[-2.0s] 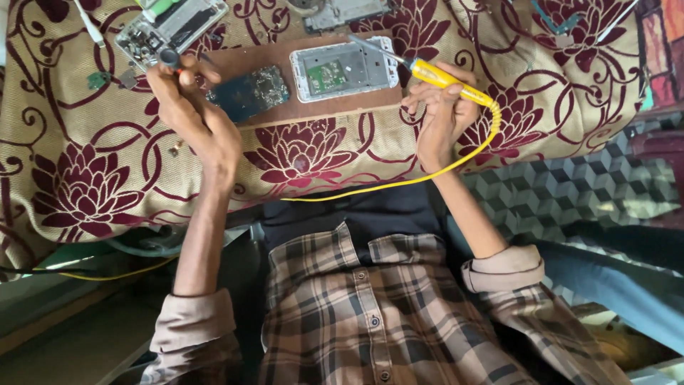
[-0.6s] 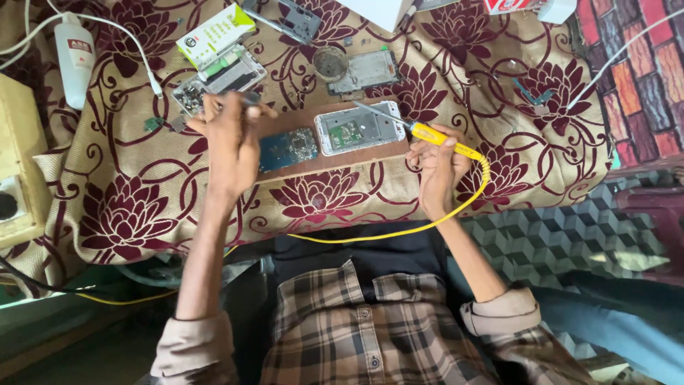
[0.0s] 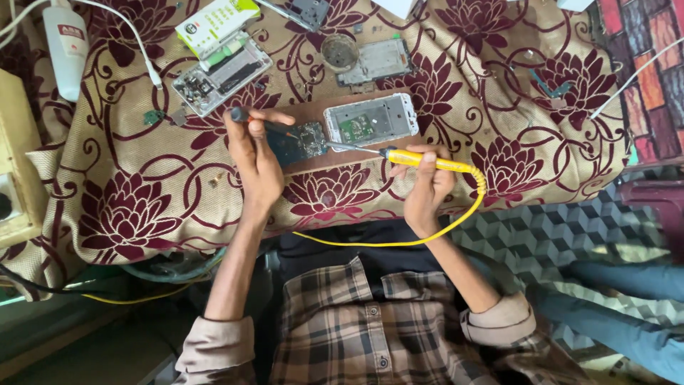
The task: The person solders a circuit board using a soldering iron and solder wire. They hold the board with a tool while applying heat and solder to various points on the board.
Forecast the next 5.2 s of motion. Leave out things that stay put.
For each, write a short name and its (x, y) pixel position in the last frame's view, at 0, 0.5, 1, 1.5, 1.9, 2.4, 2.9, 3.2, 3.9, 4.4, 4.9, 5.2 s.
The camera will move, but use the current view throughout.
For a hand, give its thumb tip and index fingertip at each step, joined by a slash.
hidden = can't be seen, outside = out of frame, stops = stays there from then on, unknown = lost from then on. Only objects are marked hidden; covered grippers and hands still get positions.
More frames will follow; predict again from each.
yellow soldering iron: (404, 157) (382, 152) (371, 139) (336, 114) (331, 83) (374, 123) (378, 124) (379, 120) (405, 144) (436, 151) (473, 117) (484, 122)
screwdriver with grey cap: (239, 115) (252, 127) (249, 121) (262, 119) (266, 132) (244, 127) (245, 124) (247, 124) (247, 124) (245, 119) (317, 126) (314, 125)
left hand: (253, 117)/(262, 118) (262, 130)/(269, 126) (264, 123)/(271, 123) (273, 137)/(273, 126) (276, 141)/(279, 141) (264, 126)/(274, 131) (264, 123)/(273, 128) (267, 123)/(276, 125) (266, 123)/(276, 127) (258, 118)/(268, 122) (324, 127)/(325, 126) (321, 131)/(326, 127)
right hand: (430, 157)/(410, 152) (401, 147)/(389, 147) (372, 127)/(377, 138) (310, 112)/(333, 116) (308, 81)/(322, 79) (364, 111)/(365, 114) (382, 103)/(385, 128) (393, 98)/(389, 120) (423, 126)/(414, 142) (469, 145)/(442, 149) (506, 126)/(487, 108) (517, 131)/(498, 115)

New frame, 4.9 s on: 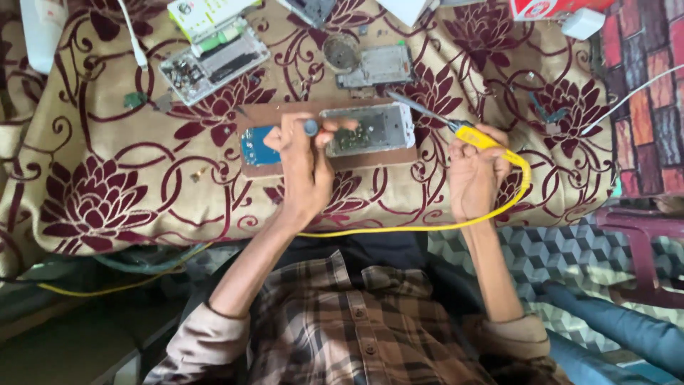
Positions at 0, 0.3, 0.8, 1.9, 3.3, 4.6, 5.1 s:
yellow soldering iron: (468, 134) (479, 140) (466, 148) (452, 155) stops
screwdriver with grey cap: (311, 127) (308, 125) (295, 125) (296, 135) (318, 103) (316, 100) (309, 96)
left hand: (318, 129)/(320, 128) (315, 132)/(320, 128) (308, 127)/(315, 126) (300, 137)/(306, 125) (324, 113)/(332, 107) (317, 119)/(326, 104) (313, 116)/(320, 100)
right hand: (500, 146)/(483, 126) (511, 152)/(493, 134) (483, 160)/(477, 142) (491, 153)/(464, 149) stops

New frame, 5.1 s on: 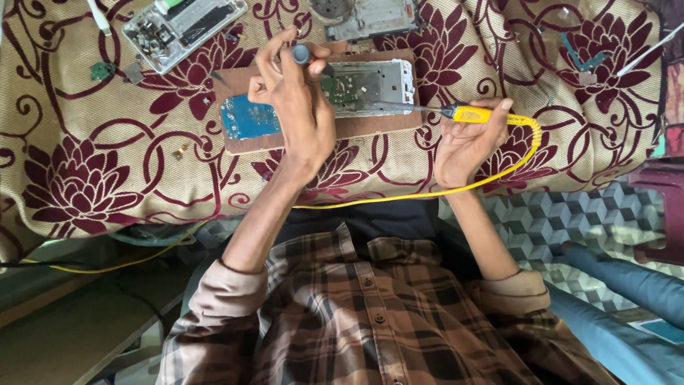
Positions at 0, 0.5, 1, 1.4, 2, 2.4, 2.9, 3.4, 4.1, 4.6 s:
yellow soldering iron: (466, 113) (459, 116) (461, 115) (463, 115) (463, 114) (462, 112) (449, 108) (448, 106) (430, 127) (432, 124)
screwdriver with grey cap: (301, 53) (276, 61) (276, 94) (301, 99) (298, 94) (285, 95) (277, 103) (269, 103) (310, 112) (305, 107)
left hand: (308, 77)/(313, 57) (289, 71)/(290, 36) (285, 102)/(286, 74) (307, 98)/(314, 79) (313, 96)/(318, 75) (301, 94)/(306, 76) (286, 111)/(280, 83) (282, 110)/(284, 91) (308, 116)/(323, 102) (308, 106)/(324, 105)
right hand: (514, 111)/(482, 107) (508, 110)/(477, 108) (509, 109)/(479, 106) (510, 111)/(479, 109) (506, 108)/(475, 108) (505, 107)/(474, 108) (493, 99)/(460, 93) (493, 96)/(459, 90) (453, 124)/(435, 119) (459, 122)/(442, 118)

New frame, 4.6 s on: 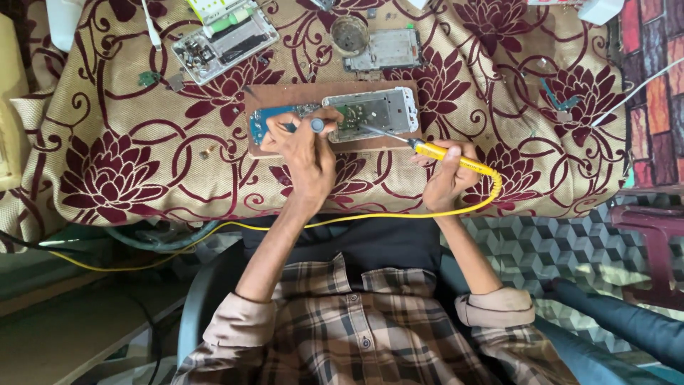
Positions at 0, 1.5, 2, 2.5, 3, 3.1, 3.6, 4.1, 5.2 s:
yellow soldering iron: (430, 150) (426, 153) (434, 134) (439, 123) (449, 125) (462, 108) (472, 117) (454, 102) (410, 61)
screwdriver with grey cap: (317, 125) (332, 111) (333, 108) (327, 109) (330, 109) (329, 112) (342, 147) (336, 156) (309, 159)
left hand: (320, 125)/(335, 125) (334, 120)/(347, 115) (335, 117)/(347, 114) (331, 119)/(342, 115) (332, 120)/(345, 115) (331, 124)/(344, 118) (338, 150)/(351, 134) (331, 163)/(347, 142) (316, 170)/(326, 148)
right hand: (454, 149)/(438, 145) (438, 149)/(439, 151) (456, 123)/(451, 132) (467, 109)/(456, 122) (480, 118)/(467, 123) (498, 106)/(478, 112) (503, 106)/(479, 125) (481, 96)/(460, 101) (418, 66)/(415, 56)

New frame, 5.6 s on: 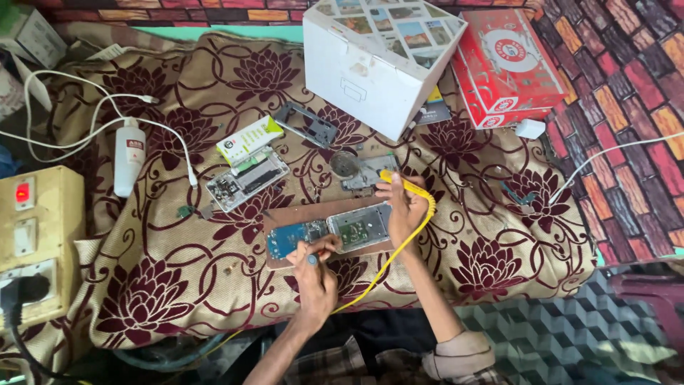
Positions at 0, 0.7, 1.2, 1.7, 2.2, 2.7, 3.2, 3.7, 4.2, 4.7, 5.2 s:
yellow soldering iron: (390, 178) (385, 177) (393, 178) (393, 185) (400, 166) (442, 199) (436, 227) (438, 236) stops
screwdriver with grey cap: (313, 260) (322, 260) (324, 261) (331, 257) (338, 255) (326, 256) (321, 262) (317, 265) (320, 262) stops
small round flux tin: (344, 165) (346, 165) (348, 164) (368, 156) stops
left hand: (318, 261)/(331, 249) (324, 260)/(338, 246) (326, 262)/(339, 246) (332, 258)/(343, 246) (337, 253)/(349, 246) (327, 258)/(340, 244) (321, 264)/(336, 246) (321, 265)/(337, 248) (323, 265)/(337, 245) (325, 263)/(341, 243) (326, 261)/(341, 240)
right hand: (398, 178)/(391, 177) (396, 177)/(388, 181) (400, 179)/(394, 181) (395, 185)/(395, 194) (405, 163)/(404, 169) (474, 195)/(449, 197) (462, 227)/(444, 221) (464, 231)/(444, 231) (457, 234)/(443, 234) stops

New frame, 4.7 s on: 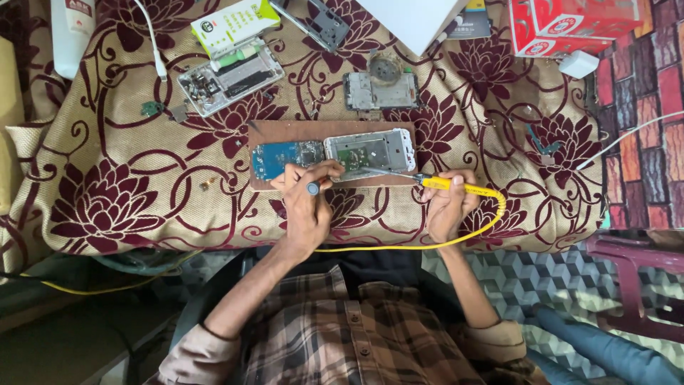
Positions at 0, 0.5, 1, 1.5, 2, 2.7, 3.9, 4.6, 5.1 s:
right hand: (462, 179)/(446, 177) (462, 177)/(447, 175) (464, 176)/(447, 177) (461, 173)/(445, 175) (466, 172)/(449, 174) (467, 178)/(451, 174) (463, 178)/(447, 176) (464, 178)/(448, 175) (459, 163)/(443, 163)

